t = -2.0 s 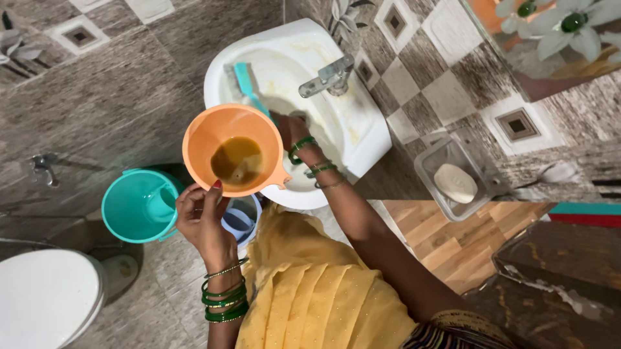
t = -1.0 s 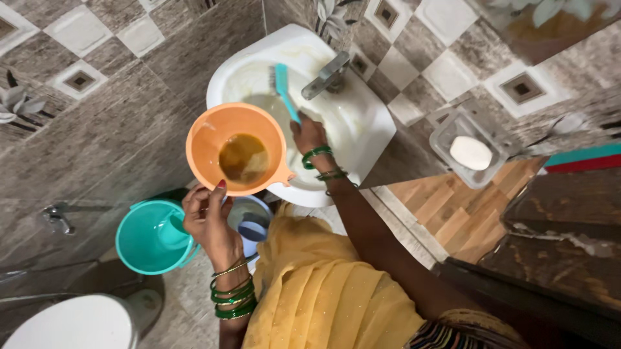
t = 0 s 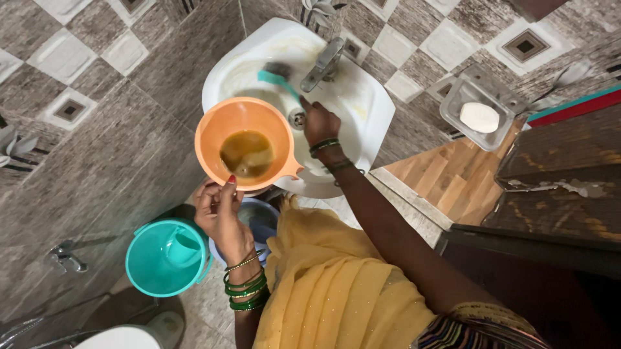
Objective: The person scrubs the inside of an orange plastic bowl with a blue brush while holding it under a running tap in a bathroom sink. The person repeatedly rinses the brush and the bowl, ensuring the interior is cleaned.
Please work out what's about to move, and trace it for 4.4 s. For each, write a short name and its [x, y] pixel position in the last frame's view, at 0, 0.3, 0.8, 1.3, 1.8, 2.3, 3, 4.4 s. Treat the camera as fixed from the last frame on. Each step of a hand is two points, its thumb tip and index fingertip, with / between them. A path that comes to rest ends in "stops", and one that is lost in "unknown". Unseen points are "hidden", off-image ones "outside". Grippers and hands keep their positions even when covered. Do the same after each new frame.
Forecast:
orange plastic mug: [244, 143] [252, 139] [258, 135] [251, 132] [266, 128] [276, 128] [257, 121] [267, 132]
teal scrub brush: [289, 88] [312, 103] [293, 97] [336, 126] [320, 110] [337, 110] [314, 168] [311, 99]
left hand: [230, 181]/[228, 192] [236, 176]/[231, 186] [241, 172]/[236, 183] [237, 170]/[232, 179] [250, 166]/[246, 175] [261, 164]/[255, 179] [244, 160]/[239, 170] [265, 174]/[263, 182]
right hand: [303, 117]/[300, 96] [326, 131]/[325, 111] [314, 121]/[309, 101] [350, 139]/[349, 139] [334, 127]/[330, 113] [355, 127]/[346, 110] [337, 179]/[328, 172] [330, 116]/[324, 104]

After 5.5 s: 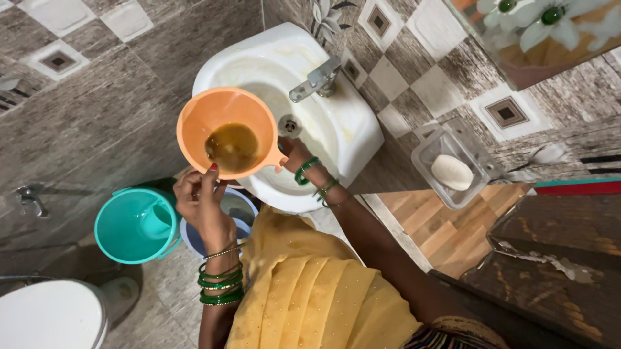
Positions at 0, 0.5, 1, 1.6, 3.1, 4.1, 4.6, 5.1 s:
orange plastic mug: [227, 133] [216, 124] [198, 110] [188, 102] [210, 108] [219, 114] [216, 114] [219, 118]
teal scrub brush: hidden [293, 114] [287, 163] [267, 147] [292, 178] [288, 155] [319, 152] [314, 152]
left hand: [212, 170]/[208, 176] [200, 161]/[195, 167] [183, 154]/[179, 162] [177, 146]/[172, 154] [192, 146]/[188, 154] [200, 147]/[195, 157] stops
right hand: [275, 155]/[272, 140] [303, 133]/[302, 120] [303, 171]/[297, 164] [273, 154]/[267, 144] [315, 186]/[311, 181] [301, 165]/[300, 158] [332, 164]/[333, 161] [319, 169]/[320, 169]

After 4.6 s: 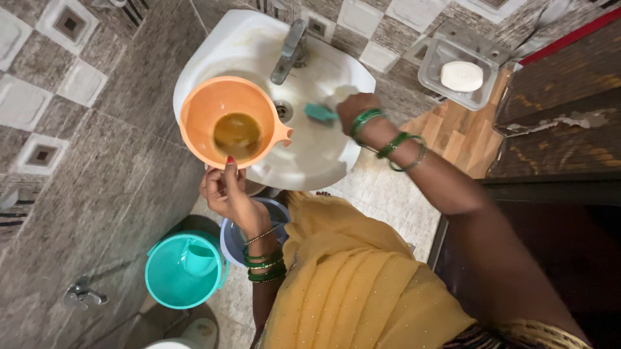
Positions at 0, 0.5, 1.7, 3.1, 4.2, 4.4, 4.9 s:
orange plastic mug: [229, 122] [234, 125] [246, 127] [256, 124] stops
teal scrub brush: [331, 115] [324, 118] [300, 103] [343, 113] [333, 139] [342, 110] [334, 116]
left hand: [229, 164]/[227, 174] [231, 165]/[230, 176] [242, 167]/[237, 177] [254, 163]/[252, 175] [253, 169]/[254, 181] [250, 168]/[249, 181] [250, 167]/[246, 178]
right hand: [349, 120]/[348, 118] [336, 132]/[337, 132] [314, 121]/[311, 108] [367, 127]/[365, 124] [353, 136]/[346, 135] [367, 105]/[362, 108] [357, 131]/[354, 127]

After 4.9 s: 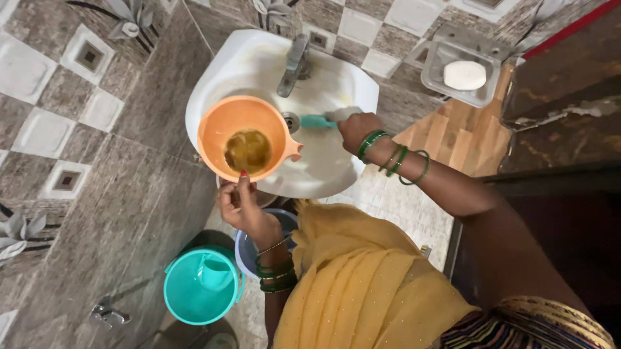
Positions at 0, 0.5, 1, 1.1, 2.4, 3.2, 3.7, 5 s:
orange plastic mug: [243, 139] [239, 136] [240, 138] [242, 135] [250, 137] [257, 133] [274, 131] [290, 131]
teal scrub brush: [326, 123] [303, 107] [295, 105] [301, 101] [288, 93] [316, 102] [318, 98] [354, 90]
left hand: [243, 177]/[240, 188] [239, 175]/[239, 189] [239, 175]/[238, 186] [241, 174]/[240, 186] [246, 174]/[244, 184] [253, 169]/[250, 178] [265, 167]/[264, 175] [281, 166]/[285, 169]
right hand: [350, 136]/[346, 132] [328, 122]/[317, 110] [318, 120]/[305, 106] [327, 120]/[313, 105] [314, 117]/[305, 100] [340, 121]/[331, 107] [337, 115]/[329, 101] [374, 106]/[373, 107]

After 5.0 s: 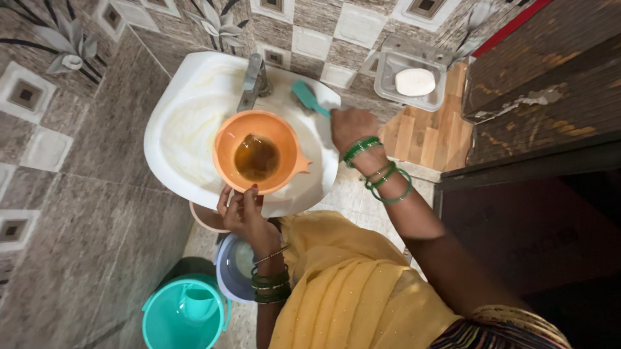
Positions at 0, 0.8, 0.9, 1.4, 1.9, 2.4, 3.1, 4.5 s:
teal scrub brush: [316, 106] [310, 106] [314, 110] [321, 122] [308, 107] [301, 109] [312, 128] [311, 107]
left hand: [252, 189]/[255, 191] [250, 185]/[253, 191] [251, 185]/[253, 189] [251, 185]/[253, 189] [254, 184]/[256, 193] [248, 186]/[249, 191] stops
right hand: [337, 119]/[337, 120] [330, 130]/[328, 117] [331, 133]/[329, 119] [340, 147]/[338, 136] [325, 131]/[323, 117] [319, 132]/[315, 116] [339, 154]/[329, 139] [334, 130]/[331, 119]

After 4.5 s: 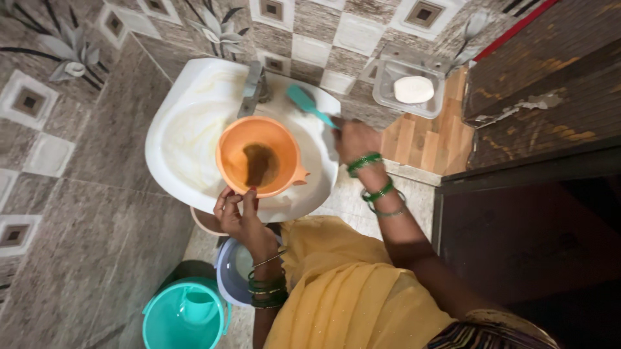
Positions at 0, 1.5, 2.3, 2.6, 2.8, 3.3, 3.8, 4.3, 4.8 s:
teal scrub brush: [314, 111] [315, 116] [309, 116] [306, 121] [311, 125] [316, 129] [309, 125] [310, 124] [312, 113]
right hand: [337, 134]/[334, 122] [333, 138]/[333, 126] [329, 140]/[326, 123] [328, 147]/[325, 131] [333, 149]/[329, 135] [339, 151]/[333, 135] [335, 147]/[327, 132] [335, 147]/[329, 132] [329, 130]/[327, 121]

